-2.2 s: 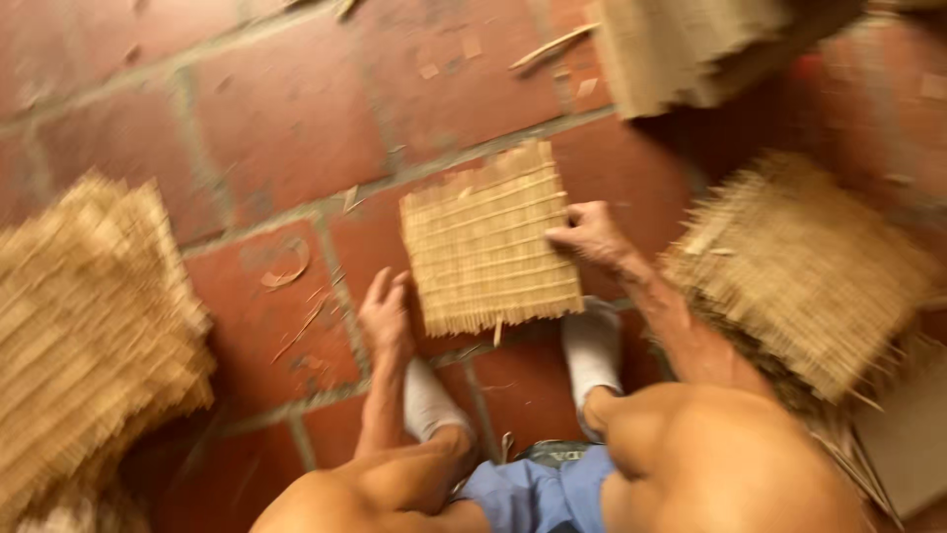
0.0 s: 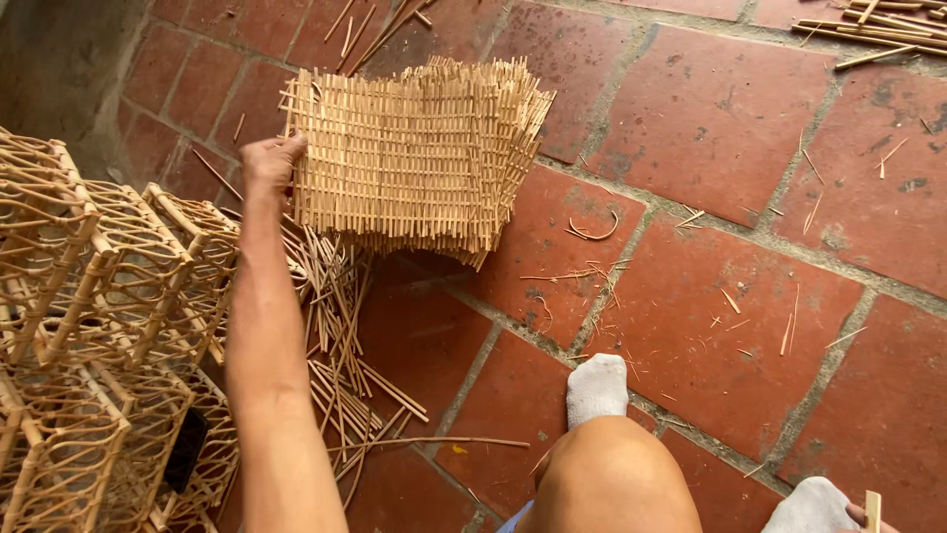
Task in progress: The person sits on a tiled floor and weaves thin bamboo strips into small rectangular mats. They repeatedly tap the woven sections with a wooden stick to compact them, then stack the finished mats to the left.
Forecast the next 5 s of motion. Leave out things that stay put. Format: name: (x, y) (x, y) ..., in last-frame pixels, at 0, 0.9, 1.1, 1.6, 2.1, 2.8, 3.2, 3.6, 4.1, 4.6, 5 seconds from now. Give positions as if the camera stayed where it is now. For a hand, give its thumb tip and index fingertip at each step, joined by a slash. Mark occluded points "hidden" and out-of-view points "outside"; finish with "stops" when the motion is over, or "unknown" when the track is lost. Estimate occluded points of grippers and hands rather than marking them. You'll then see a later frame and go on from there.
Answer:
woven bamboo mat: (388, 160) (806, 380) (810, 384) stops
flat wooden stick: (873, 515) outside outside outside outside (901, 292) (874, 285) (854, 282) (821, 257) (817, 258) (810, 257)
left hand: (309, 139)/(305, 141) (686, 326)/(664, 296) (716, 392)/(719, 339) (784, 489)/(823, 439) (788, 492)/(828, 439) (797, 503)/(843, 451) (793, 496)/(837, 438) (794, 490)/(839, 434) (789, 482)/(831, 423) stops
right hand: (833, 501)/(826, 494) outside outside outside outside (906, 265)/(898, 282) (890, 255)/(878, 272) (861, 250)/(856, 267) (827, 232)/(820, 249) (828, 229)/(820, 245) (818, 228)/(815, 246)

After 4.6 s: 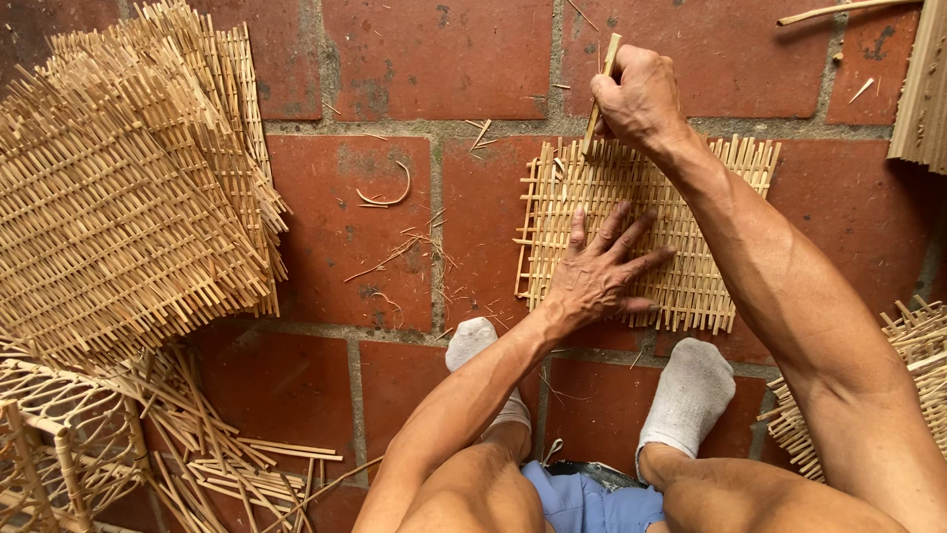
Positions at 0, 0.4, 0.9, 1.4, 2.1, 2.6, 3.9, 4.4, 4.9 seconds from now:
woven bamboo mat: (641, 232) (641, 232) (641, 232) (641, 232) (641, 232) (641, 232) (635, 228) (631, 208) (638, 203)
flat wooden stick: (601, 95) (595, 95) (594, 98) (636, 90) (671, 78) (728, 93) (817, 122) (690, 323) (694, 339)
left hand: (656, 314)/(675, 246) (656, 314)/(674, 246) (657, 314)/(677, 244) (655, 312)/(672, 245) (654, 312)/(672, 245) (673, 321)/(691, 254) (688, 296)/(701, 237) (693, 247)/(720, 204) (706, 230)/(732, 185)
right hand: (599, 56)/(599, 78) (590, 58)/(595, 81) (593, 58)/(597, 81) (637, 59)/(634, 80) (668, 47)/(664, 67) (733, 64)/(722, 85) (811, 120)/(797, 142) (688, 322)/(699, 342) (689, 319)/(697, 341)

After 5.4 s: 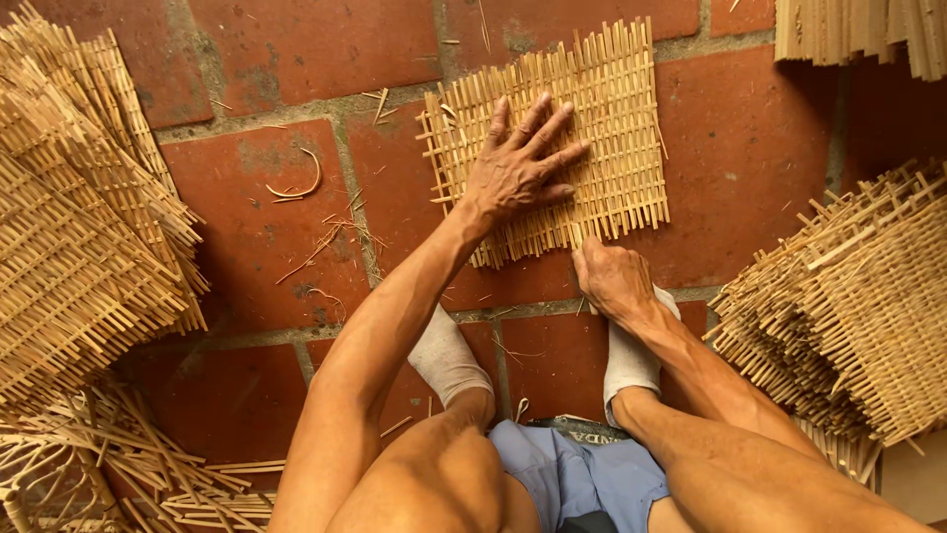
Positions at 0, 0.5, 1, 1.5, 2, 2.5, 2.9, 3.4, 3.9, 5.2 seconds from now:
woven bamboo mat: (545, 145) (545, 145) (545, 145) (545, 145) (545, 145) (545, 145) (545, 145) (545, 145) (548, 169) hidden
flat wooden stick: (583, 266) (593, 272) (559, 274) (557, 275) (532, 275) (534, 275) (514, 277) (596, 244) hidden hidden
left hand: (578, 191)/(590, 136) (571, 162)/(578, 104) (552, 185)/(556, 122) (550, 189)/(556, 115) (548, 188)/(552, 121) (545, 184)/(555, 123) (542, 189)/(551, 128) (492, 158)/(527, 127) (423, 211)/(414, 180) outside
right hand: (577, 254)/(593, 262) (577, 255)/(595, 260) (550, 257)/(565, 263) (544, 257)/(559, 261) (523, 259)/(540, 268) (521, 257)/(533, 265) (503, 256)/(516, 262) (591, 245)/(594, 247) (618, 146)/(619, 159) unknown

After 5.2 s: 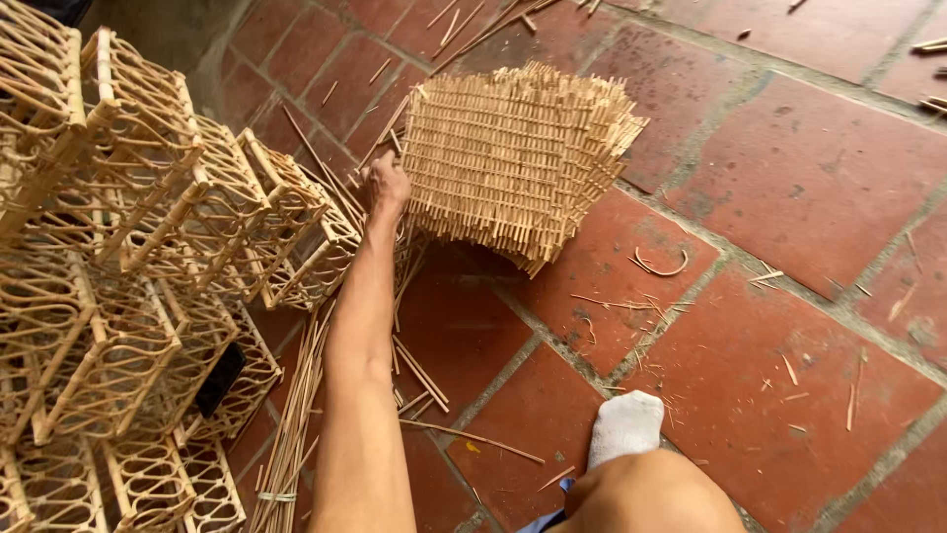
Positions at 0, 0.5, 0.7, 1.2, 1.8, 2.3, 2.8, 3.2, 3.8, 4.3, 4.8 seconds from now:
woven bamboo mat: (485, 163) (475, 157) (476, 143) (831, 330) (868, 472) stops
left hand: (397, 147)/(393, 129) (415, 135)/(412, 134) (419, 129)/(421, 132) (686, 295)/(695, 286) (852, 481)/(864, 443) outside/(941, 520) (865, 523)/(916, 506) outside/(930, 519) (854, 516)/(905, 492) outside/(920, 507) outside

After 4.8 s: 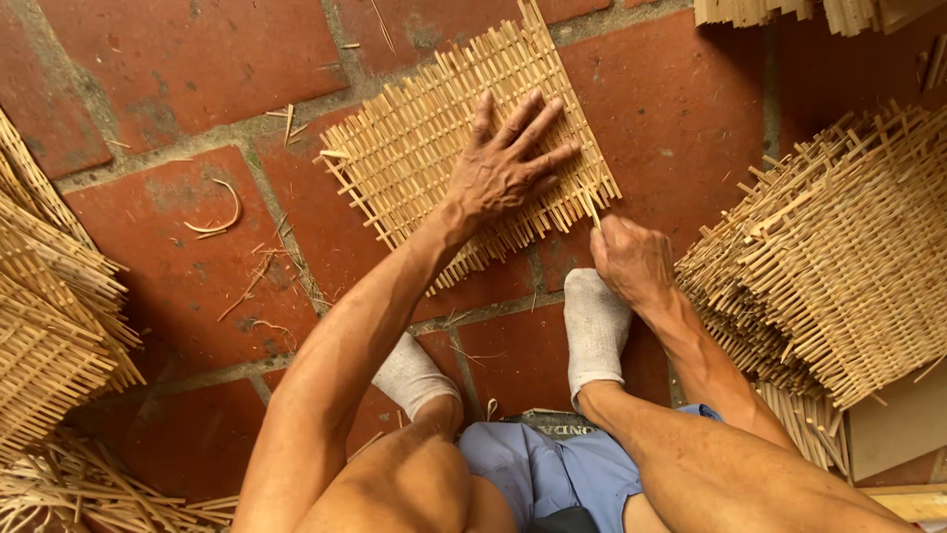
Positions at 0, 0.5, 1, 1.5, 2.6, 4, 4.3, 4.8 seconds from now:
flat wooden stick: (598, 222) (608, 156) (611, 165) (599, 219) (500, 269) (551, 249) (539, 251) (584, 248)
left hand: (562, 185)/(583, 139) (570, 190)/(579, 132) (578, 196)/(589, 133) (601, 199)/(579, 140) (498, 189)/(495, 122) (492, 188)/(475, 120) (519, 183)/(510, 119) (513, 206)/(517, 143)
right hand: (597, 229)/(609, 249) (609, 170)/(612, 195) (606, 170)/(610, 184) (609, 226)/(613, 221) (499, 276)/(518, 283) (545, 253)/(565, 259) (538, 258)/(554, 264) (581, 256)/(593, 260)

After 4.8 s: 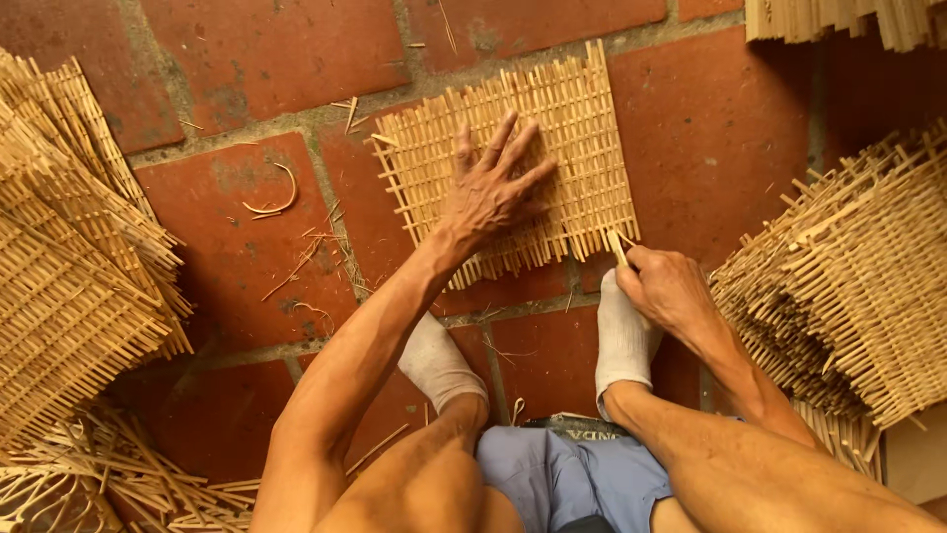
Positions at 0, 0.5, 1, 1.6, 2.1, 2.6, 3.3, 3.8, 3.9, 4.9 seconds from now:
flat wooden stick: (621, 258) (605, 274) (590, 21) (545, 29) (489, 29) (473, 5) (440, 38) (393, 59) (392, 64) outside
left hand: (554, 213)/(563, 151) (586, 234)/(590, 147) (597, 251)/(603, 182) (597, 256)/(606, 185) (579, 230)/(566, 157) (574, 228)/(563, 157) (562, 237)/(549, 165) (559, 234)/(548, 162) (560, 236)/(551, 164) (563, 229)/(545, 167)
right hand: (619, 265)/(630, 270) (602, 263)/(615, 278) (577, 9)/(588, 31) (533, 14)/(546, 34) (473, 9)/(486, 32) outside/(469, 21) (420, 19)/(434, 44) (371, 45)/(390, 64) (368, 45)/(389, 63) outside

